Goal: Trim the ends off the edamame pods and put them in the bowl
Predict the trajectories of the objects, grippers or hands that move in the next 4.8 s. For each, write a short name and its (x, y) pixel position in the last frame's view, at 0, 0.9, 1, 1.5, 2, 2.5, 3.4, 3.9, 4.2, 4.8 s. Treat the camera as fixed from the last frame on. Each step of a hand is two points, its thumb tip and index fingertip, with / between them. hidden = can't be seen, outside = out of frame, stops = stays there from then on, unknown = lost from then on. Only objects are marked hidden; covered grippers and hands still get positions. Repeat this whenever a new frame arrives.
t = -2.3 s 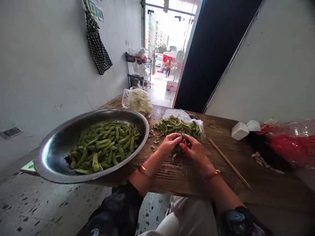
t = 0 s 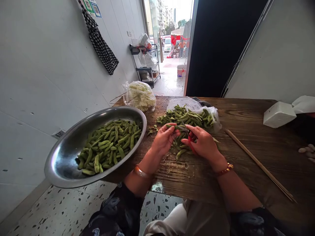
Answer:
red-handled scissors: (190, 136) (190, 135) (189, 134) (190, 135) (189, 135) (191, 136) (195, 130) (194, 130) (194, 131) (189, 135)
green edamame pod: hidden hidden hidden hidden hidden hidden hidden (181, 137) (176, 131) (181, 132)
left hand: (175, 127)/(175, 125) (178, 128)/(176, 126) (177, 128)/(176, 126) (178, 128)/(177, 127) (177, 128)/(176, 126) (177, 128)/(177, 127) (178, 138)/(179, 135) (179, 140)/(182, 137) (180, 133)/(179, 130) (184, 131)/(183, 136)
right hand: (182, 141)/(185, 127) (181, 140)/(185, 125) (182, 140)/(185, 125) (181, 141)/(185, 126) (181, 141)/(185, 126) (184, 140)/(186, 127) (189, 133)/(191, 124) (188, 134)/(190, 125) (188, 134)/(190, 125) (183, 141)/(185, 128)

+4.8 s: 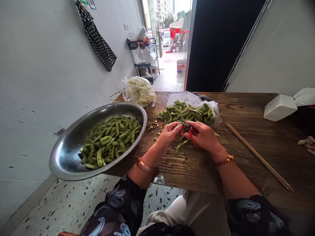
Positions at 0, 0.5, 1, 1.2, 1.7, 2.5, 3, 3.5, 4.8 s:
green edamame pod: (181, 126) (180, 126) (178, 126) (174, 125) (177, 123) (178, 124) (176, 124) hidden hidden
left hand: (184, 125)/(183, 130) (184, 125)/(184, 131) (183, 127)/(183, 128) (182, 126)/(178, 125) (174, 122)/(171, 121) (179, 124)/(176, 123) (176, 122)/(174, 123) (176, 125)/(175, 125) (186, 130)/(184, 128)
right hand: (184, 135)/(185, 123) (184, 136)/(185, 125) (185, 134)/(186, 125) (187, 130)/(189, 121) (183, 135)/(185, 123) (183, 134)/(185, 123) (183, 135)/(185, 125) (188, 129)/(190, 120) (184, 132)/(186, 123)

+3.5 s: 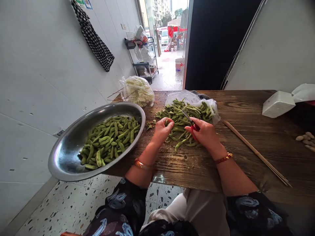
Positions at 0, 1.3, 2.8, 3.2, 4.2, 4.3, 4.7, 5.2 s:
left hand: (175, 124)/(173, 124) (184, 129)/(182, 127) (178, 122)/(176, 124) (166, 116)/(165, 121) (179, 125)/(179, 124) (178, 124)/(179, 124) (180, 124)/(179, 125) (180, 124)/(181, 123)

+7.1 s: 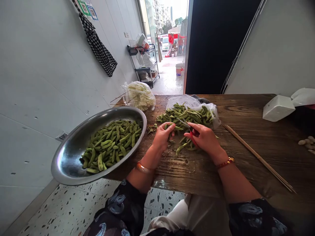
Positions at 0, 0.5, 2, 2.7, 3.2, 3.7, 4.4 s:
red-handled scissors: (190, 129) (189, 133) (198, 127) (196, 126) (189, 132) stops
green edamame pod: hidden hidden (188, 132) (186, 132) (179, 130) (179, 131) (175, 125)
left hand: (178, 126)/(175, 126) (180, 128)/(177, 128) (187, 137)/(185, 138) (190, 137)/(186, 138) (185, 131)/(182, 131) (185, 132)/(183, 132) (175, 124)/(172, 125)
right hand: (184, 134)/(186, 124) (182, 138)/(185, 126) (190, 127)/(191, 120) (188, 131)/(187, 120) (183, 137)/(185, 126) (184, 138)/(185, 128) (184, 135)/(186, 124)

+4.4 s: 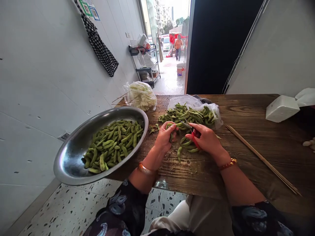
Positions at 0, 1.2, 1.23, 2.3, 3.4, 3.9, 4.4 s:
green edamame pod: hidden (175, 136) (175, 136) (177, 127) (179, 131) (175, 126) (180, 129)
left hand: (178, 125)/(174, 125) (177, 138)/(176, 137) (176, 139)/(176, 137) (183, 129)/(182, 128) (186, 133)/(184, 132) (178, 125)/(174, 126) (182, 128)/(180, 130)
right hand: (186, 136)/(188, 125) (188, 133)/(190, 125) (188, 133)/(190, 125) (186, 135)/(187, 126) (185, 140)/(185, 132) (186, 137)/(187, 126) (185, 137)/(187, 127)

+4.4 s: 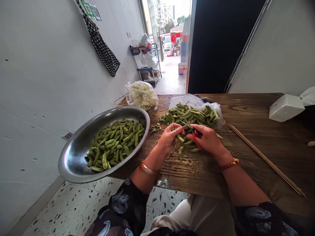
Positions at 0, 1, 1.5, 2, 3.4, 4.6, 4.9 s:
left hand: (184, 128)/(181, 129) (184, 132)/(182, 131) (183, 136)/(183, 135) (186, 126)/(187, 125) (189, 130)/(189, 131) (185, 127)/(183, 127) (182, 124)/(179, 125)

